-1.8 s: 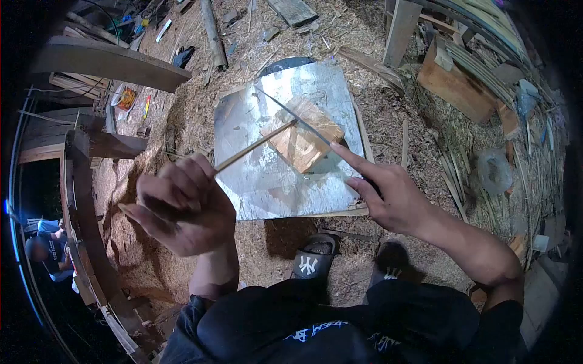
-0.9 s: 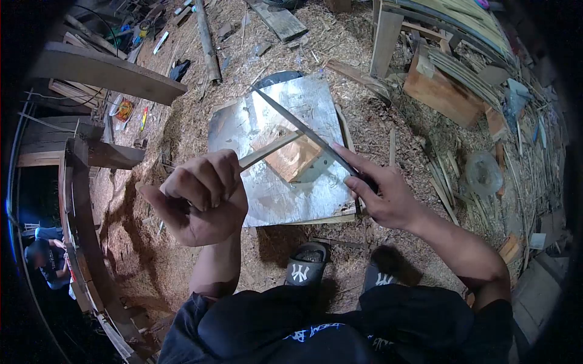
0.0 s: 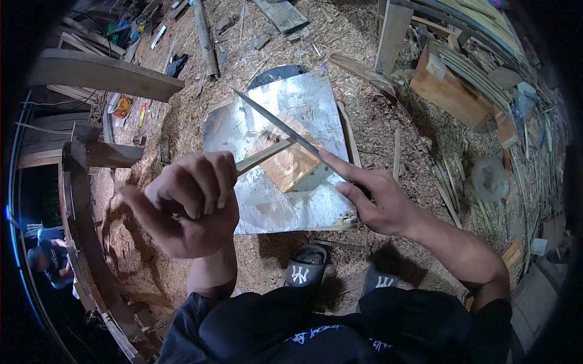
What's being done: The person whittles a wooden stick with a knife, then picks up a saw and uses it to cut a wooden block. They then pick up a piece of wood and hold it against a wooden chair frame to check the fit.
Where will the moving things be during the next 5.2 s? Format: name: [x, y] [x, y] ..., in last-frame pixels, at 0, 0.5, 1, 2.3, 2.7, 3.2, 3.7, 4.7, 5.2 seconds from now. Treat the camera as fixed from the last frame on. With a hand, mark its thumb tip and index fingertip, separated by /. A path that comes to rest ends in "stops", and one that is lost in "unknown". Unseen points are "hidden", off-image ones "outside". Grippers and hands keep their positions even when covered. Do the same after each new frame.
thin wooden stick: [240, 167] [249, 158] [264, 152] [296, 157] [246, 125] [223, 161] [234, 179] [235, 185] [237, 188]
large knife with black handle: [310, 148] [339, 130] [355, 74] [353, 76] [363, 100] [322, 154] [274, 189] [288, 176] [272, 189]
left hand: [119, 185]/[193, 221] [118, 174]/[170, 205] [138, 160]/[185, 180] [314, 108]/[306, 114] [217, 94]/[217, 92] [171, 158]/[183, 141] [206, 187]/[205, 180] [206, 197]/[207, 187] [203, 199]/[206, 187]
right hand: [340, 182]/[324, 150] [337, 173]/[341, 152] [339, 106]/[343, 98] [350, 98]/[346, 93] [366, 122]/[364, 121] [347, 193]/[332, 142] [320, 232]/[293, 183] [314, 225]/[295, 185] [313, 233]/[293, 194]

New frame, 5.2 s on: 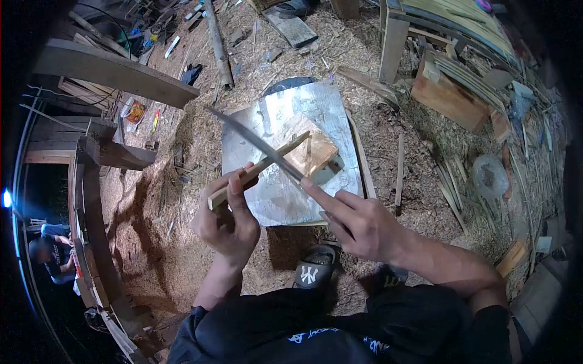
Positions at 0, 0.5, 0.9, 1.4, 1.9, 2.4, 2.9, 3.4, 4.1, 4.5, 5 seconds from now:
thin wooden stick: [262, 166] [264, 166] [259, 160] [263, 163] [260, 162] [265, 162] [264, 161] [265, 163] [233, 162] [209, 129] [228, 144]
large knife with black handle: [291, 171] [318, 155] [322, 154] [280, 174] [292, 164] [298, 160] [285, 179] [306, 161] [311, 145] [274, 136] [257, 167]
left hand: [232, 173]/[235, 165] [236, 171]/[238, 162] [231, 168]/[227, 161] [237, 173]/[235, 171] [238, 171]/[233, 171] [237, 172]/[235, 174] [236, 171]/[228, 171] [243, 171]/[238, 171] [205, 170]/[212, 172] [203, 126]/[206, 136] [207, 155]/[215, 150]
right hand: [327, 213]/[310, 173] [350, 196]/[330, 156] [348, 196]/[333, 155] [324, 215]/[298, 177] [327, 209]/[307, 168] [333, 208]/[308, 171] [333, 218]/[302, 185] [337, 199]/[320, 159] [337, 182]/[318, 138] [299, 178]/[286, 127] [294, 216]/[271, 166]

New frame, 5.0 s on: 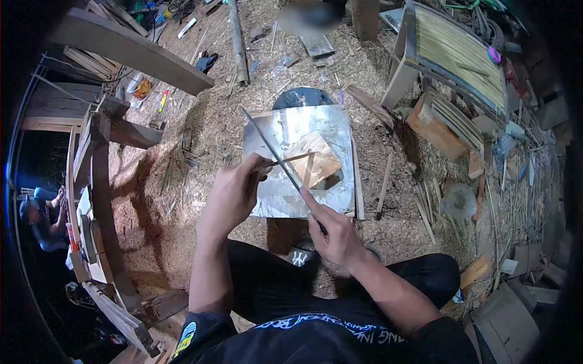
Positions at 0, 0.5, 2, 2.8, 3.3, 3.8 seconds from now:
large knife with black handle: [293, 182] [323, 172] [313, 175] [298, 175] [297, 172] [301, 175]
left hand: [258, 169]/[264, 165] [268, 175]/[281, 164] [266, 165]/[271, 158] [262, 146]/[262, 144] [261, 160]/[265, 157] [263, 170]/[270, 161]
right hand: [313, 217]/[306, 184] [334, 201]/[329, 177] [324, 194]/[322, 169] [309, 204]/[304, 178] [310, 203]/[305, 176] [315, 202]/[308, 178]

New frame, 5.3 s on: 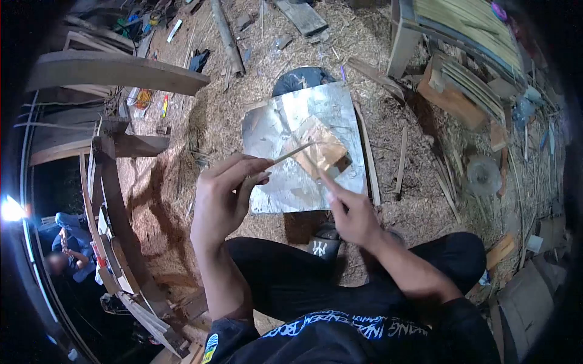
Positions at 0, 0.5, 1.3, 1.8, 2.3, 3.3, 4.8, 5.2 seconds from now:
thin wooden stick: [271, 164] [268, 158] [271, 159] [274, 158] [275, 159] [274, 156] [277, 157] [282, 158]
large knife with black handle: [317, 168] [293, 171] [303, 167] [299, 168] [312, 161] [293, 165] [293, 169] [285, 177]
left hand: [258, 169]/[267, 159] [247, 161]/[250, 162] [258, 167]/[253, 166] [259, 160]/[253, 163] [262, 164]/[255, 164] [249, 167]/[246, 165] [255, 168]/[253, 166] [261, 172]/[259, 168]
right hand: [334, 193]/[326, 168] [314, 201]/[304, 172] [318, 196]/[308, 166] [320, 195]/[310, 167] [327, 189]/[321, 164] [312, 198]/[303, 171] [313, 203]/[304, 175] [317, 207]/[308, 178]

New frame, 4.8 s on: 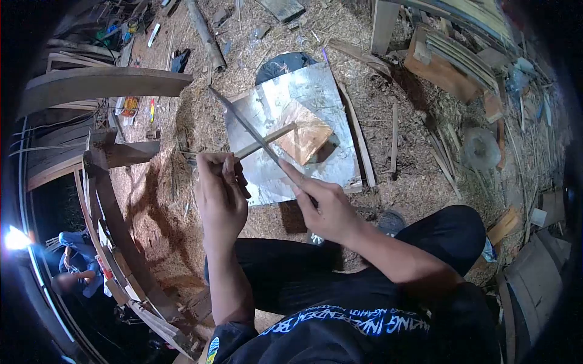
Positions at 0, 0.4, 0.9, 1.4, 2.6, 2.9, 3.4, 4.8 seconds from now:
thin wooden stick: [255, 147] [260, 147] [259, 147] [258, 145] [282, 112] [299, 108] [326, 129] [252, 130]
large knife with black handle: [274, 157] [266, 166] [289, 155] [302, 141] [382, 94] [396, 98] [398, 93] [337, 142]
left hand: [233, 161]/[230, 159] [239, 163]/[237, 160] [239, 159]/[236, 157] [237, 160]/[233, 157] [207, 105]/[218, 106] [230, 97]/[238, 99] [305, 137]/[307, 133] [236, 120]/[248, 125]
right hand: [300, 190]/[287, 162] [303, 194]/[290, 165] [306, 183]/[295, 154] [318, 177]/[314, 157] [367, 101]/[366, 110] [380, 100]/[377, 98] [385, 106]/[384, 113] [329, 162]/[326, 154]

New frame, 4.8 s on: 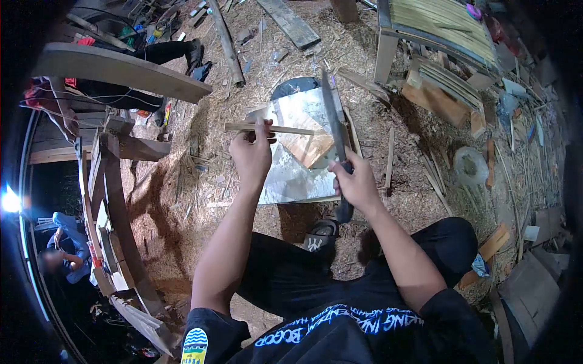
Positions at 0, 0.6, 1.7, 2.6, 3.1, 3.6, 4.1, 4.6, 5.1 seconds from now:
thin wooden stick: [271, 128] [270, 123] [292, 133] [287, 139] [287, 141] [289, 141] [285, 144] stops
large knife with black handle: [340, 146] [337, 138] [330, 126] [322, 126] [328, 113] [321, 123] [323, 128] [320, 123] [319, 135]
left hand: [261, 117]/[268, 125] [272, 116]/[271, 120] [263, 139]/[287, 152] [259, 129]/[279, 147] [261, 131]/[281, 148] [263, 130]/[282, 149] [259, 131]/[278, 149] [258, 136]/[276, 153] [256, 140]/[277, 156]
right hand: [332, 161]/[329, 156] [345, 148]/[338, 123] [348, 142]/[335, 122] [349, 143]/[327, 126] [345, 138]/[328, 118] [349, 141]/[330, 129] [348, 144]/[331, 132] [344, 136]/[329, 124] [343, 148]/[325, 136]

